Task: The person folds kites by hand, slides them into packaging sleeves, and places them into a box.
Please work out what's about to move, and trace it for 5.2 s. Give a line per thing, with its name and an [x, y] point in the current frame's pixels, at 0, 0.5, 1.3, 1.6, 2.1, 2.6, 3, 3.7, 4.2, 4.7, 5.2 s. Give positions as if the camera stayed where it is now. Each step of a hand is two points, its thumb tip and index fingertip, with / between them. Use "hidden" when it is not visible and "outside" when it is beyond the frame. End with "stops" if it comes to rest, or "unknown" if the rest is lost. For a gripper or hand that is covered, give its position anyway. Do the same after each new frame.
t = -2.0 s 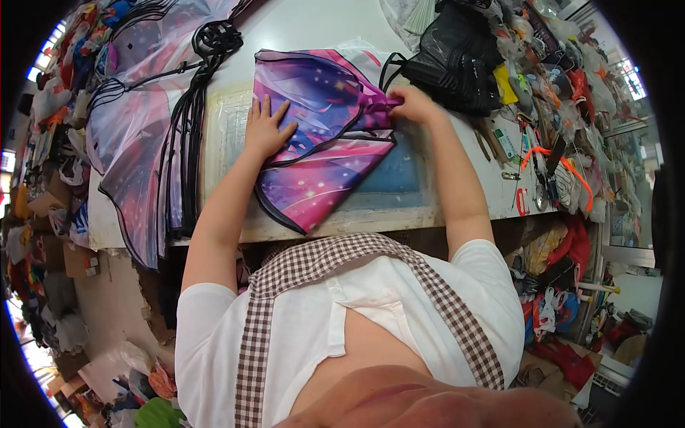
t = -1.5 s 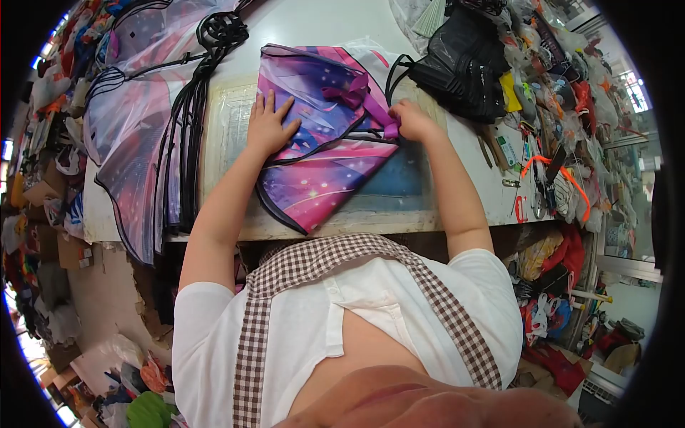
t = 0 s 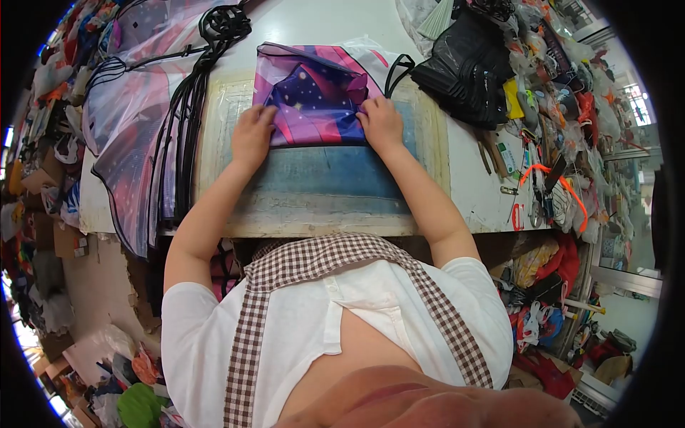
pink and purple butterfly kite: [319, 101] [317, 103] [319, 107] [325, 139] [331, 129] [335, 134] [336, 140] [336, 146] [337, 153] [339, 158] [336, 150]
left hand: [274, 127]/[266, 110] [267, 138]/[265, 127] [272, 131]/[275, 116] [266, 144]/[264, 143] [314, 117]/[300, 119] [316, 123]/[302, 121] [318, 130]/[305, 125] [316, 137]/[304, 128] [313, 140]/[301, 132] [316, 143]/[305, 136] [320, 136]/[308, 133]
right hand: [361, 117]/[363, 111] [361, 136]/[364, 122] [355, 134]/[354, 114] [367, 140]/[370, 132] [355, 116]/[365, 111] [358, 115]/[354, 108] [364, 123]/[360, 115] [346, 130]/[356, 126] [350, 162]/[353, 146] [350, 165]/[361, 156] [346, 140]/[367, 139]

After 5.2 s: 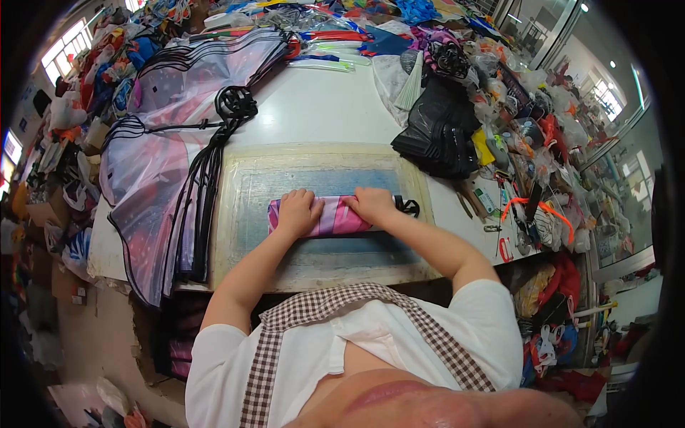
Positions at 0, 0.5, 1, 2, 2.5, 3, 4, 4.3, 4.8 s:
pink and purple butterfly kite: [336, 215] [326, 217] [338, 220] [408, 241] [404, 241] [335, 242] [347, 251] [329, 223] [279, 185]
black and clear packaging sleeve: hidden hidden hidden [432, 123] [314, 133] [278, 159] [275, 187] [293, 182] [265, 166]
left hand: [322, 203]/[312, 202] [297, 199]/[287, 204] [281, 200]/[277, 190] [407, 139]/[409, 137] [263, 174]/[265, 164] [258, 184]/[260, 183] [313, 219]/[320, 217] [319, 207]/[324, 202] [299, 207]/[303, 201]
right hand: [344, 206]/[361, 204] [343, 201]/[359, 204] [321, 206]/[339, 198] [417, 241]/[427, 251] [412, 239]/[422, 246] [345, 236]/[348, 248] [357, 245]/[370, 252] [357, 251]/[360, 248] [339, 253]/[335, 255]

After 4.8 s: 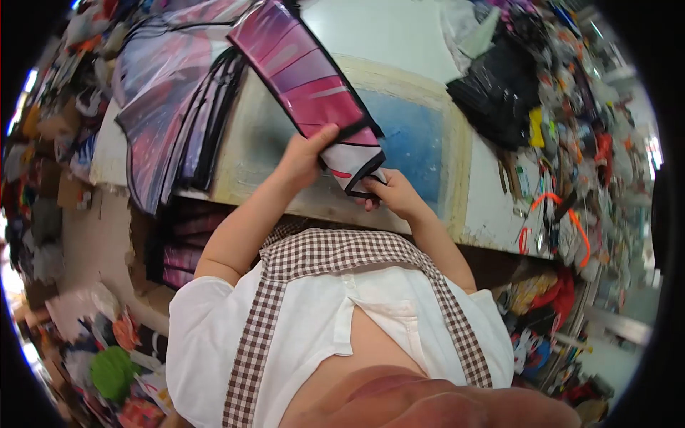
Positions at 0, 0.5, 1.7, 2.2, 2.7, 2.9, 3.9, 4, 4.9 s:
pink and purple butterfly kite: [310, 94] [178, 185] hidden hidden hidden hidden hidden hidden hidden
black and clear packaging sleeve: [298, 71] [148, 183] hidden hidden hidden hidden hidden hidden hidden
pink and purple butterfly kite: [182, 37] [182, 37] [188, 43] [193, 43] [213, 117] [244, 114] [181, 81] [178, 75] [443, 31]
left hand: [329, 124]/[335, 119] [206, 202]/[208, 190] [167, 140]/[167, 137] [136, 170]/[136, 158] [96, 275]/[93, 257] [110, 168]/[119, 142] [198, 47]/[220, 27] [198, 44]/[218, 24] [258, 22]/[257, 8]
right hand: [363, 186]/[357, 188] [275, 208]/[273, 209] [335, 194]/[329, 193] [318, 98]/[294, 113] [355, 33]/[351, 35] outside [216, 65]/[212, 37] [226, 59]/[226, 41] unknown

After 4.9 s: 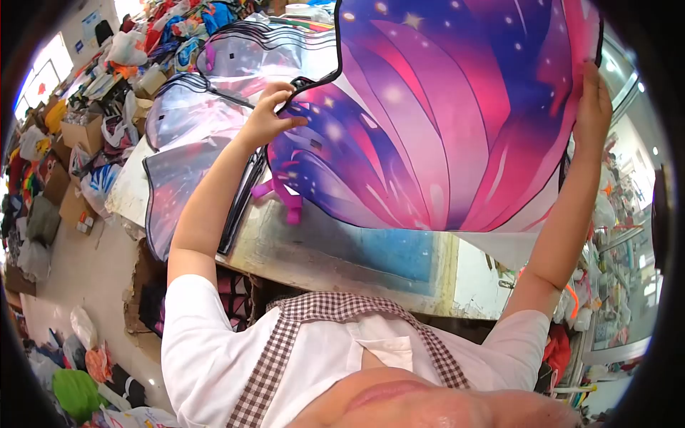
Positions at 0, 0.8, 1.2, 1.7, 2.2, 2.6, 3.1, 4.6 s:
pink and purple butterfly kite: [439, 128] [380, 108] [329, 203] [318, 189] [321, 187] [320, 179] [307, 184] [344, 206]
left hand: [300, 112]/[301, 100] [219, 126]/[228, 116] [330, 192]/[338, 179] [316, 267]/[324, 251] [341, 232]/[346, 221] [346, 243]/[353, 223] [223, 154]/[204, 161] [324, 217]/[323, 196]
right hand: [590, 64]/[579, 56] [466, 167]/[465, 157] [406, 234]/[403, 224] [389, 214]/[401, 215] [393, 223]/[402, 222] [322, 166]/[333, 147] [313, 151]/[327, 135] [329, 159]/[332, 143]

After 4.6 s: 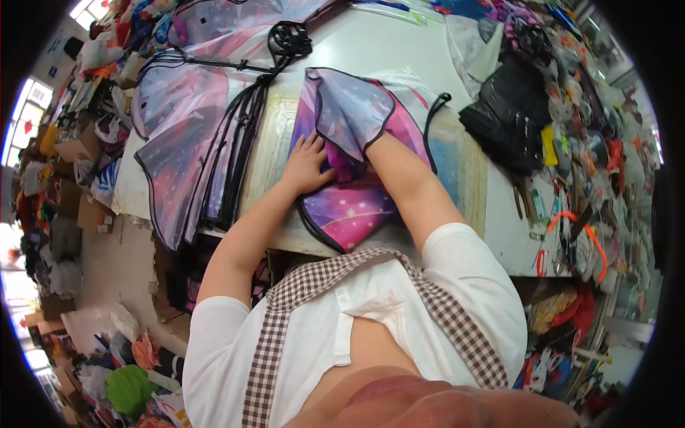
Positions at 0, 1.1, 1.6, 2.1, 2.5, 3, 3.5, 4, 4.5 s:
pink and purple butterfly kite: [353, 158] [357, 157] [361, 160] [370, 125] [367, 146] [363, 157] stops
left hand: [332, 173]/[328, 149] [335, 174]/[333, 147] [335, 171]/[330, 148] [353, 186]/[351, 153] [346, 166]/[340, 139] [336, 173]/[331, 150] [335, 170]/[329, 147] [333, 172]/[329, 153] [337, 167]/[339, 144]
right hand: [327, 108]/[328, 89] [345, 125]/[356, 122] [476, 375]/outside unknown

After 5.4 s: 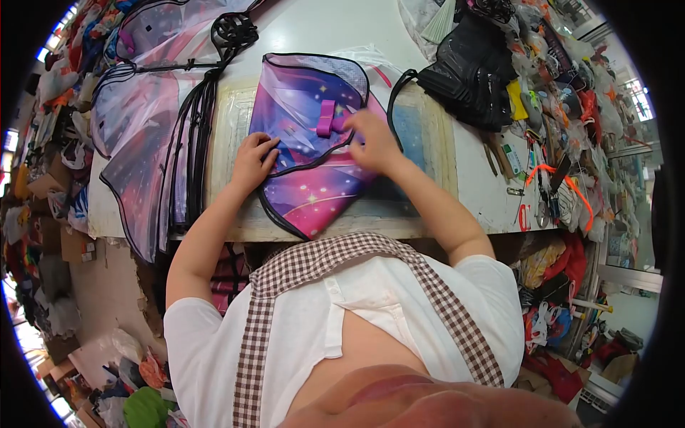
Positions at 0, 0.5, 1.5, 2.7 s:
pink and purple butterfly kite: [318, 139] [318, 140] [317, 110] [310, 112]
left hand: [275, 152]/[276, 140] [275, 151]/[275, 140] [255, 160]/[265, 141] [261, 147]/[266, 130]
right hand: [351, 140]/[348, 127] [325, 118]/[326, 97] [363, 136]/[370, 142] [355, 143]/[350, 129]

